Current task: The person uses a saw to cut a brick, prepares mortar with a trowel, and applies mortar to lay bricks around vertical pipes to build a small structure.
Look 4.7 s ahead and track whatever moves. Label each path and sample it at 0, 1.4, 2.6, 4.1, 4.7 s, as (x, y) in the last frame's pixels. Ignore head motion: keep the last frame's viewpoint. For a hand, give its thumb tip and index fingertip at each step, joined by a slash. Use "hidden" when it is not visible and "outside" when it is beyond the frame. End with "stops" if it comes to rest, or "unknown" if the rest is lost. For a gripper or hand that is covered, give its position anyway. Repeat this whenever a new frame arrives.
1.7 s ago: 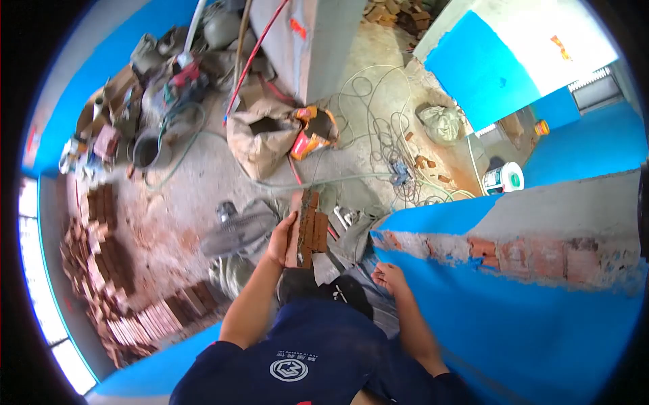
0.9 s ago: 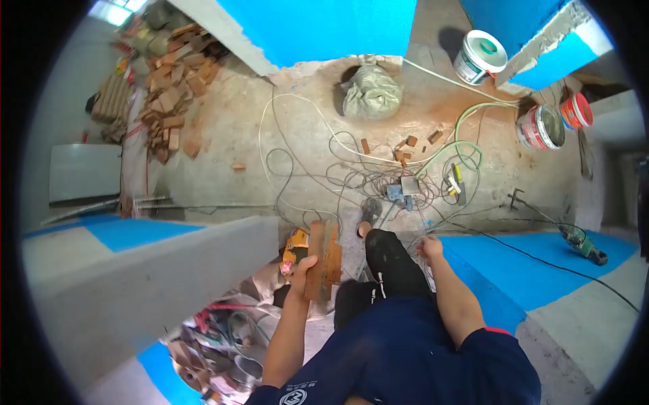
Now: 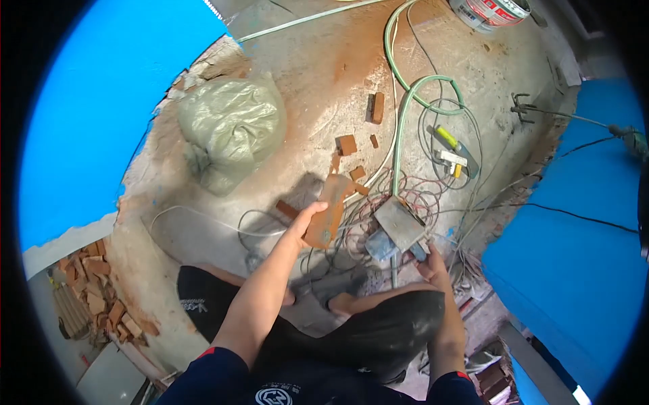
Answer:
red clay brick: (329, 211) (364, 224) (363, 218) (327, 186) (331, 188)
handheld circular saw: (398, 231) (400, 210) (392, 213) (417, 211) (368, 178)
left hand: (325, 204)/(337, 209) (360, 216)/(356, 205) (360, 214)/(358, 205) (335, 188)/(324, 174) (308, 196)/(311, 173)
right hand: (430, 243)/(419, 246) (410, 225)/(414, 221) (409, 223)/(411, 220) (431, 234)/(435, 224) (380, 203)/(381, 195)

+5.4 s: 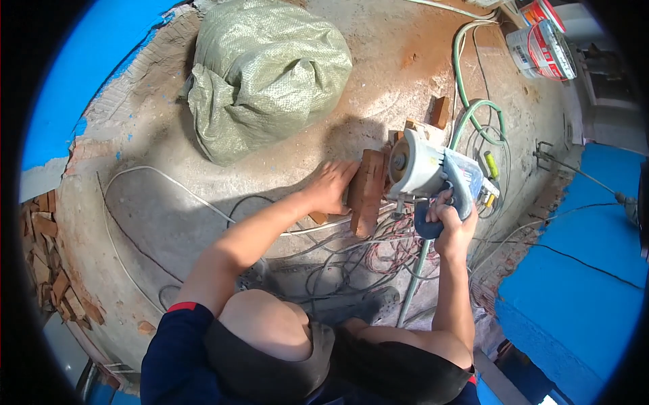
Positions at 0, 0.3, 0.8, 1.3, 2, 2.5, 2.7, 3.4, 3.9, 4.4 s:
handheld circular saw: (432, 177) (426, 169) (420, 167) (412, 174) (406, 193) (403, 214) (404, 220) (401, 242) (399, 249) (404, 223)
right hand: (442, 207)/(445, 196) (440, 198)/(442, 188) (433, 192)/(435, 184) (429, 192)/(428, 184) (424, 216)/(425, 208) (420, 236)/(421, 226) (418, 243)/(419, 233) (412, 263)/(414, 254) (410, 272)/(412, 262) (417, 249)/(417, 239)

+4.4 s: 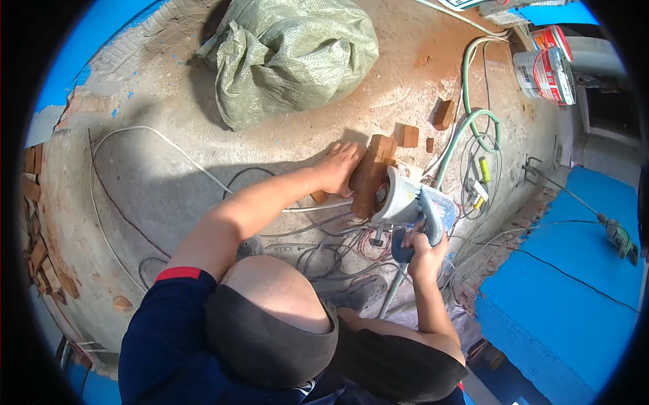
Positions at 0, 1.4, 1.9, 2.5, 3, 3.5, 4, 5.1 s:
red clay brick: (372, 175) (366, 178) (358, 173) (366, 159) (361, 152) (445, 142) outside outside
handheld circular saw: (414, 206) (476, 176) (445, 251) (450, 254) (454, 253) (454, 253) (454, 253) hidden
left hand: (349, 194)/(355, 150) (349, 189)/(352, 158) (341, 190)/(341, 151) (360, 186)/(367, 156) (358, 177)/(372, 159) (444, 172)/(438, 162) unknown
right hand: (417, 235)/(419, 225) (490, 191)/(488, 191) (466, 267)/(463, 268) (466, 277)/(456, 272) (469, 287)/(460, 285) (499, 315)/(507, 305) outside outside

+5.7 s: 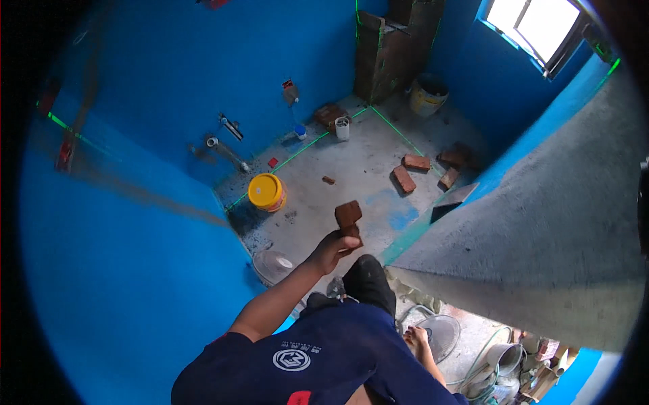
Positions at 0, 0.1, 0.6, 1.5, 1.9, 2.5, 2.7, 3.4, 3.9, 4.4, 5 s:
red clay brick: (349, 223) (351, 201) (355, 96) (356, 46) (379, 53) (397, 55) (397, 56) (384, 80) (376, 94) (381, 108) (384, 115)
long metal brick trowel: (396, 27) (396, 27) (396, 27) (396, 27) (396, 27) (410, 14) (407, 26) (380, 47) (375, 71) (374, 73) (380, 81)
left hand: (352, 242)/(355, 237) (354, 220)/(358, 217) (352, 110)/(364, 100) (363, 47)/(362, 50) (388, 53)/(387, 56) (407, 55)/(401, 56) (407, 55)/(402, 59) (391, 74)/(386, 80) (382, 85)/(376, 95) (384, 97)/(380, 108) (387, 103)/(383, 112)
right hand: (410, 323)/(410, 325) (408, 318)/(407, 321) (418, 232)/(417, 236) (409, 48)/(414, 44) (400, 41)/(404, 38) (424, 32)/(426, 37) (427, 37)/(433, 42) (409, 44)/(409, 52) (394, 58)/(394, 64) (389, 57)/(388, 63) (393, 66)/(392, 67)

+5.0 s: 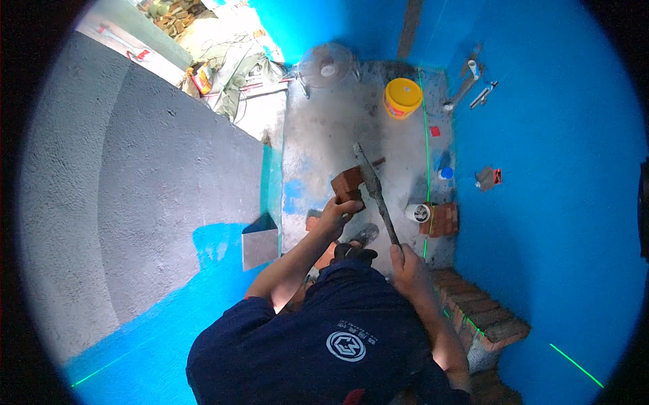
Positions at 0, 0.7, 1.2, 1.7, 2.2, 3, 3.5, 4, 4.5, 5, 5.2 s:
red clay brick: (348, 187) (346, 188) (349, 189) (351, 189) (357, 188) (359, 192) (355, 190) (356, 182) (361, 192) stops
long metal brick trowel: (377, 195) (371, 191) (382, 187) (392, 188) (375, 192) (381, 197) (401, 186) (392, 187) (383, 189) (410, 183) (415, 180)
left hand: (357, 203)/(356, 197) (354, 202)/(353, 194) (356, 202)/(353, 194) (357, 205)/(357, 193) (366, 208)/(374, 191) (366, 215)/(371, 193) (360, 219)/(365, 201) (365, 206)/(363, 187) (365, 212)/(373, 198) (359, 215)/(370, 195) (370, 227)/(367, 188)
right hand: (393, 248)/(397, 255) (387, 246)/(390, 252) (396, 249)/(395, 254) (403, 252)/(403, 257) (399, 248)/(398, 250) (388, 253)/(391, 260) (408, 253)/(408, 241) (403, 244)/(400, 250) (402, 251)/(399, 258) (415, 258)/(412, 262) (412, 248)/(408, 254)

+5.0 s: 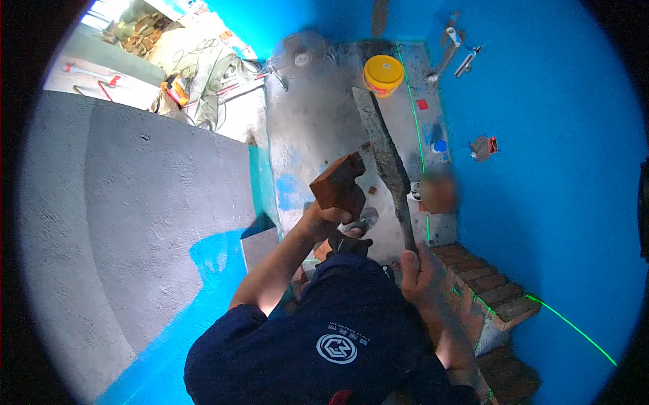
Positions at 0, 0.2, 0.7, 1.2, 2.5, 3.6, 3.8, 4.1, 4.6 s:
red clay brick: (339, 186) (343, 184) (370, 194) (363, 179) (297, 160) (344, 184) stops
long metal brick trowel: (393, 174) (400, 169) (415, 148) (413, 159) (399, 132) (390, 170) (380, 161) (369, 175) (382, 161)
left hand: (343, 215)/(354, 189) (359, 223)/(351, 182) (374, 233)/(349, 159) (372, 204)/(359, 154) (319, 183)/(296, 134) (343, 185)/(351, 167) (344, 187)/(353, 173) (348, 187)/(358, 172) (349, 184)/(361, 172)
right hand: (408, 256)/(406, 258) (405, 242)/(402, 248) (377, 247)/(397, 232) (407, 229)/(409, 238) (415, 255)/(421, 241) (398, 247)/(402, 232) (396, 239)/(396, 234) (394, 238)/(394, 237) (408, 244)/(406, 247)

